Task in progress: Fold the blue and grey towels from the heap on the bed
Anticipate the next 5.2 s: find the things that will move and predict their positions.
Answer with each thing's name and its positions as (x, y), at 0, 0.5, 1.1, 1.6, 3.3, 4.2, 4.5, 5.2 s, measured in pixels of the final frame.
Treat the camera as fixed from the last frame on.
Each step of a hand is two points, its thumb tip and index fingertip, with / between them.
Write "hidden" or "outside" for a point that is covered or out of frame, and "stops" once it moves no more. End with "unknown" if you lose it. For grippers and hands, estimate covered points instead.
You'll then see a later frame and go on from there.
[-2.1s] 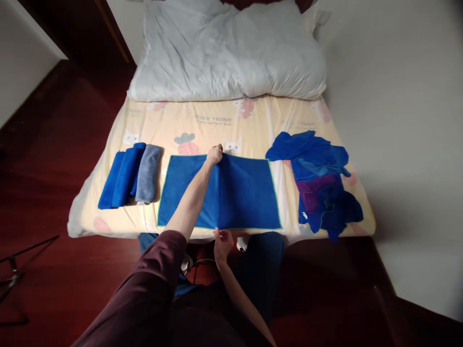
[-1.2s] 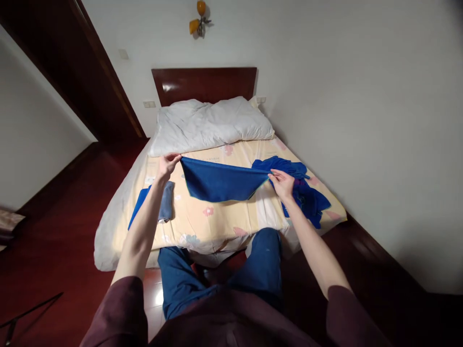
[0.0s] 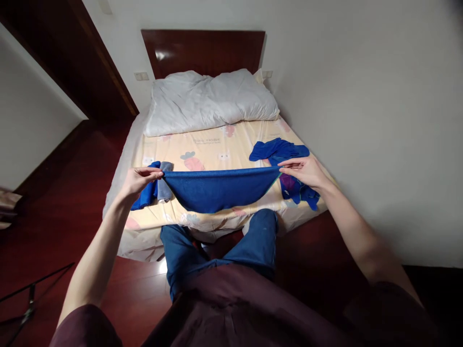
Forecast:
blue towel with green trim: (219, 190) (215, 160) (215, 180) (216, 182) (216, 194) (217, 192) (216, 192) (215, 185)
left hand: (164, 174)/(160, 171) (177, 142)/(172, 142) (187, 198)/(186, 197) (186, 198)/(186, 201) (192, 175)/(192, 176) (190, 173)/(191, 174) (191, 173)/(191, 173) (204, 170)/(203, 164)
right hand: (277, 171)/(278, 166) (253, 140)/(255, 139) (243, 194)/(245, 195) (244, 195)/(247, 197) (233, 171)/(239, 174) (237, 168)/(241, 171) (238, 168)/(240, 171) (224, 169)/(224, 164)

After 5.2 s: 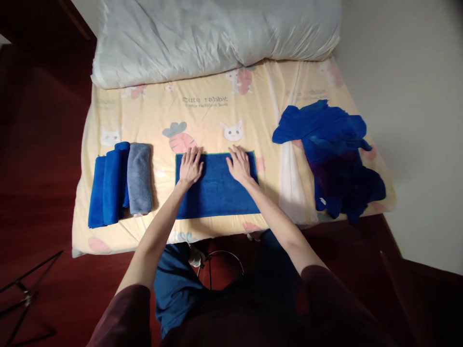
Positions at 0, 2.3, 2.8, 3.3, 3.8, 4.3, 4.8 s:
blue towel with green trim: (217, 185) (216, 195) (220, 205) (219, 200) (218, 205) (219, 207) (219, 203)
right hand: (231, 159)/(232, 150) (260, 214)/(263, 218) (265, 226)/(262, 219) (266, 222)/(263, 217) (265, 223)/(263, 219) (265, 217)/(263, 218) (262, 212)/(261, 213)

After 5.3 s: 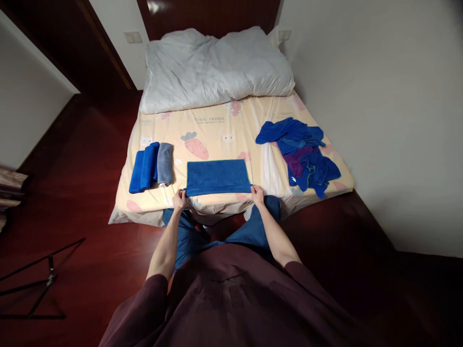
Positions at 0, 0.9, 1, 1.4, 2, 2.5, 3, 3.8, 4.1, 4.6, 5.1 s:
left hand: (185, 191)/(185, 193) (184, 191)/(182, 189) (186, 194)/(186, 190) (196, 190)/(200, 187) (190, 186)/(193, 187) (193, 191)/(195, 190) (196, 199)/(203, 191) (190, 203)/(197, 195) (184, 203)/(190, 196) (185, 192)/(185, 192) (185, 190)/(185, 191)
right hand: (251, 186)/(250, 189) (251, 188)/(252, 188) (252, 190)/(251, 187) (243, 190)/(239, 186) (247, 185)/(245, 185) (247, 186)/(244, 186) (240, 195)/(233, 189) (250, 195)/(242, 191) (252, 195)/(246, 191) (249, 186)/(251, 190) (250, 185)/(251, 187)

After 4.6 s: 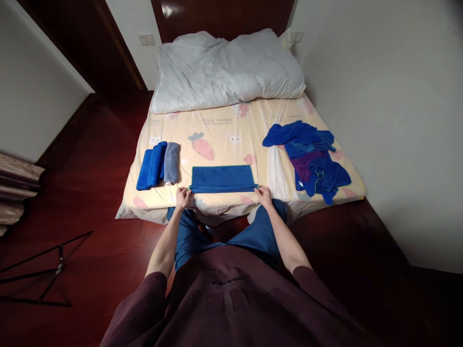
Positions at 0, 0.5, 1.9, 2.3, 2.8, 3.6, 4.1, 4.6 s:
left hand: (190, 191)/(190, 191) (190, 188)/(190, 190) (200, 191)/(205, 183) (196, 200)/(202, 191) (188, 198)/(191, 193) (189, 191)/(189, 195) (188, 190)/(189, 191) (188, 190)/(188, 191)
right hand: (255, 188)/(256, 192) (255, 187)/(256, 189) (245, 191)/(240, 183) (250, 197)/(242, 191) (256, 192)/(253, 190) (254, 182)/(256, 189) (254, 181)/(253, 185) (254, 179)/(254, 185)

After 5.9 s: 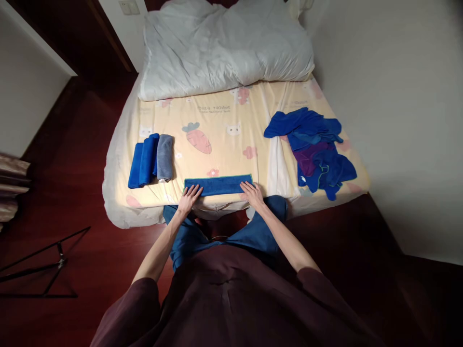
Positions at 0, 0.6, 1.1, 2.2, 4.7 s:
blue towel with green trim: (218, 185) (218, 184) (218, 181) (217, 180) (152, 159)
left hand: (194, 196)/(203, 187) (187, 193)/(189, 187) (185, 179)/(185, 180) (194, 187)/(195, 182) (100, 143)/(103, 136)
right hand: (247, 192)/(238, 184) (250, 187)/(248, 182) (250, 176)/(252, 181) (245, 179)/(240, 176) (160, 190)/(161, 183)

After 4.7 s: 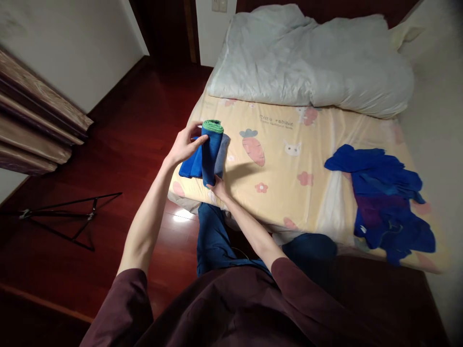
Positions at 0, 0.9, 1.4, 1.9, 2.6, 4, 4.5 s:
blue towel with green trim: (402, 227) (402, 227) (402, 227) (416, 231) (301, 227) (248, 258) (246, 267)
left hand: (196, 128)/(194, 122) (218, 182)/(221, 179) (230, 234)/(231, 233) (231, 233)/(232, 231) (270, 227)/(272, 218) unknown
right hand: (207, 185)/(209, 178) (313, 243)/(307, 240) (374, 229)/(378, 221) (421, 229)/(418, 221) (278, 229)/(272, 227) (324, 315)/(328, 310) (325, 334)/(322, 338)

